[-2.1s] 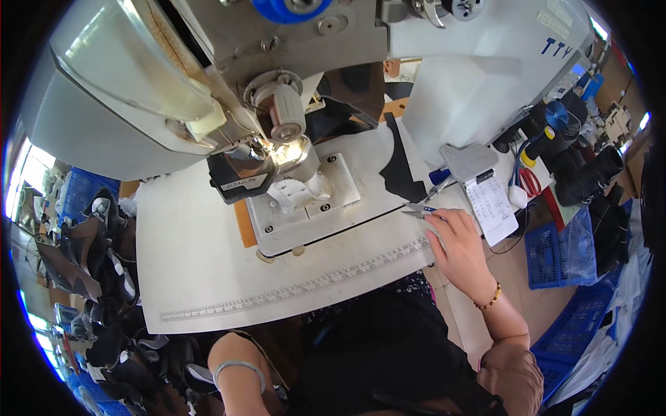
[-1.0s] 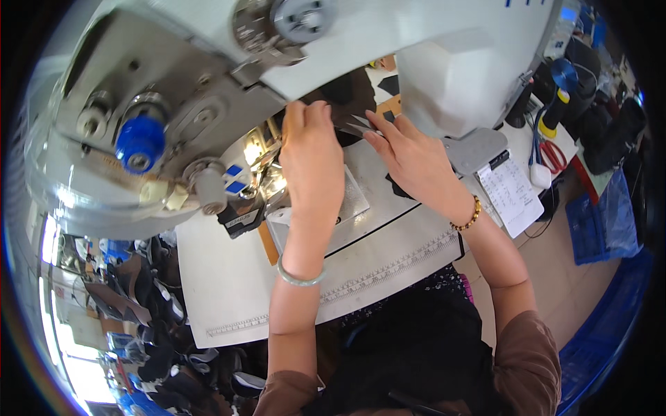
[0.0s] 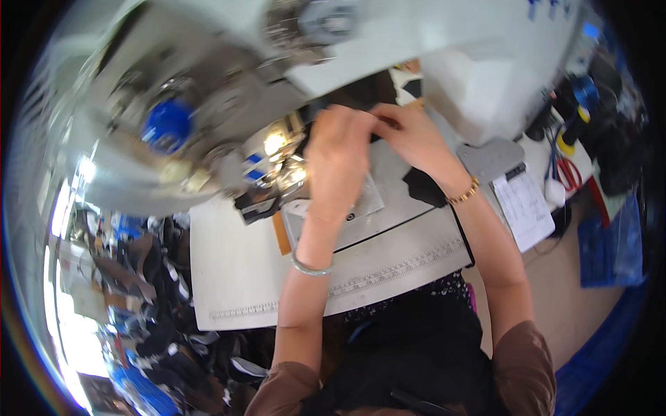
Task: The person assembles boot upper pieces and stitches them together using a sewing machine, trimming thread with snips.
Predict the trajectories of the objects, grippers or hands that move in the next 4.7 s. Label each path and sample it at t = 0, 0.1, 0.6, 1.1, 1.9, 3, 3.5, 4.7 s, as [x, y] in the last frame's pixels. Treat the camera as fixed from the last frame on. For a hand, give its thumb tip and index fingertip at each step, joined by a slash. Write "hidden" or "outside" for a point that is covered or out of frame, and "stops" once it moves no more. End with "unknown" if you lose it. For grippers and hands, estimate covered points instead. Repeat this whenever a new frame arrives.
blue thread snips: [383, 122] [373, 134] hidden hidden hidden [344, 239] stops
brown and black leather boot upper: [354, 98] [354, 98] [294, 175] [290, 191] [290, 190] [289, 195] [270, 204] [261, 206]
left hand: [363, 133]/[367, 124] [380, 177]/[389, 162] [254, 196]/[276, 204] [278, 200]/[284, 200] [278, 195]/[287, 198] [270, 192]/[282, 189] [268, 199]/[272, 184] [265, 195]/[268, 179]
right hand: [372, 125]/[373, 125] [387, 141]/[387, 135] [385, 195]/[364, 175] [343, 170]/[318, 164] [341, 169]/[310, 164] [321, 203]/[288, 200] [304, 211]/[272, 205] [303, 209]/[279, 197]

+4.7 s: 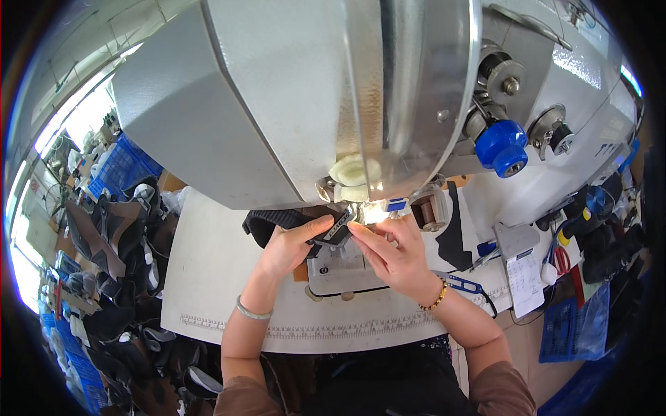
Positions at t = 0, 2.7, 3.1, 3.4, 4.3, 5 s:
brown and black leather boot upper: [293, 225] [288, 245] stops
left hand: [327, 219]/[333, 203] [342, 235]/[363, 238] [336, 235]/[362, 242] [335, 237]/[356, 239] [330, 226]/[347, 237] [330, 218]/[346, 241]

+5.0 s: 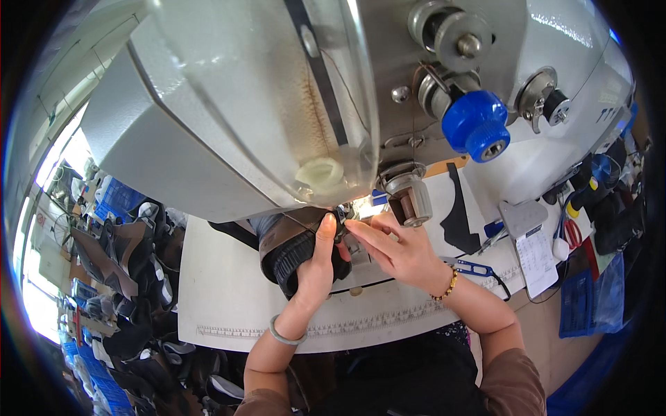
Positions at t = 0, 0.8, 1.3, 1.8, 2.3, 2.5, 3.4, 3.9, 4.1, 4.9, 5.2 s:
blue thread snips: [469, 267] [469, 267] [469, 267] [469, 267] [469, 267] [458, 264] hidden hidden hidden [376, 238] [375, 234]
brown and black leather boot upper: [288, 243] [287, 237] [293, 245] [285, 252] [291, 292] [289, 288] [292, 283] [289, 284] [291, 284] [287, 285] [284, 287]
left hand: [325, 216]/[345, 237] [327, 230]/[339, 267] [302, 213]/[299, 186] [306, 232]/[297, 197] [344, 244]/[337, 223] [343, 238]/[334, 219] [339, 234]/[334, 204] [332, 227]/[333, 210] [330, 229]/[332, 200] [335, 233]/[340, 206] [337, 229]/[342, 211]
right hand: [366, 241]/[351, 225] [351, 258]/[351, 247] [324, 234]/[314, 243] [330, 236]/[321, 246] [385, 277]/[382, 274] [466, 280]/[466, 270] [470, 277]/[468, 280] [421, 332]/[420, 316] [419, 326]/[409, 313] [391, 251]/[384, 224] [393, 252]/[386, 225]

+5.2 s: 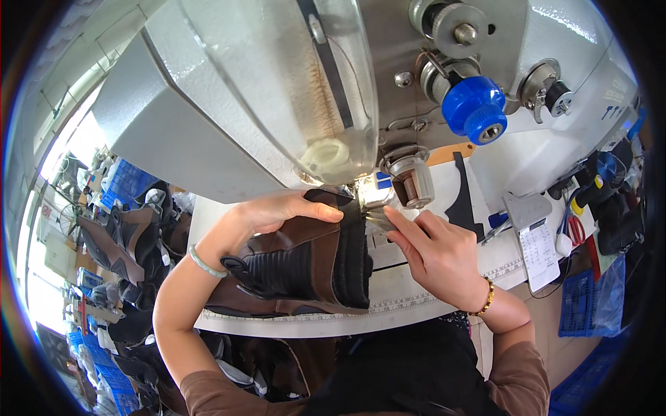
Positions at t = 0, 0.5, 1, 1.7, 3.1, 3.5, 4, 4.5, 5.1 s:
blue thread snips: [380, 217] [379, 217] [377, 216] [377, 211] [382, 205] [380, 210] [380, 209] [385, 209] [391, 210]
left hand: [342, 213]/[348, 196] [344, 220]/[349, 197] [360, 220]/[355, 217] [358, 216]/[359, 208] [343, 210]/[342, 202] [359, 208]/[351, 204] unknown
right hand: [397, 237]/[391, 210] [398, 235]/[393, 210] [404, 229]/[383, 205] [398, 221]/[389, 206] [398, 221]/[396, 208] [397, 216]/[393, 202] [395, 219]/[393, 206] [406, 221]/[398, 210] [411, 215]/[405, 197]

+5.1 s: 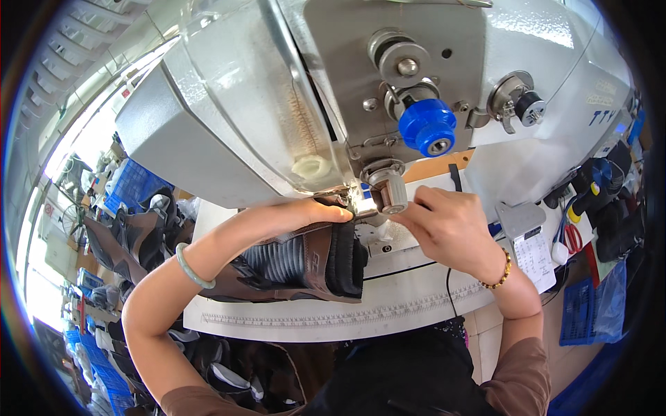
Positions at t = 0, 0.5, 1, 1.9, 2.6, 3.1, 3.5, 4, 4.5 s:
blue thread snips: [379, 218] [365, 218] [364, 216] [362, 217] [364, 217] [372, 256] [374, 243] [379, 242] [369, 251]
brown and black leather boot upper: [286, 262] [284, 263] [286, 261] [284, 259] [283, 255] [286, 257] [288, 262] [295, 276] [288, 266]
left hand: [353, 216]/[346, 217] [353, 215]/[346, 214] [351, 216]/[354, 223] [343, 209]/[347, 216] [339, 214]/[327, 177] [338, 215]/[327, 175] [341, 200]/[328, 196] [345, 213]/[342, 223] [339, 207]/[346, 212]
right hand: [401, 224]/[395, 207] [385, 229]/[382, 217] [388, 230]/[383, 217] [386, 227]/[383, 213] [386, 229]/[387, 213] [349, 263]/[353, 250] [352, 251]/[347, 247] [359, 252]/[355, 250] [347, 262]/[352, 256]

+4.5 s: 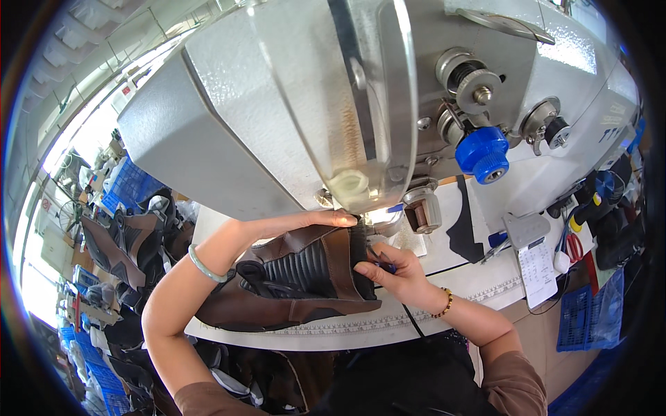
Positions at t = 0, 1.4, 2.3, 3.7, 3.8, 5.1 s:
blue thread snips: [383, 263] [467, 286] [467, 286] [467, 286] [467, 286] [445, 275]
brown and black leather boot upper: [298, 277] [378, 310] [402, 307] [397, 298] [397, 298] [324, 287]
left hand: [354, 218]/[358, 221] [353, 229]/[362, 228] [366, 234]/[363, 228] [369, 238]/[364, 225] [369, 238]/[364, 225] [345, 242]/[302, 223]
right hand: [359, 273]/[363, 267] [389, 219]/[396, 233] [389, 211]/[414, 225] [392, 205]/[414, 215] [391, 208]/[415, 216] [452, 292]/[453, 279]

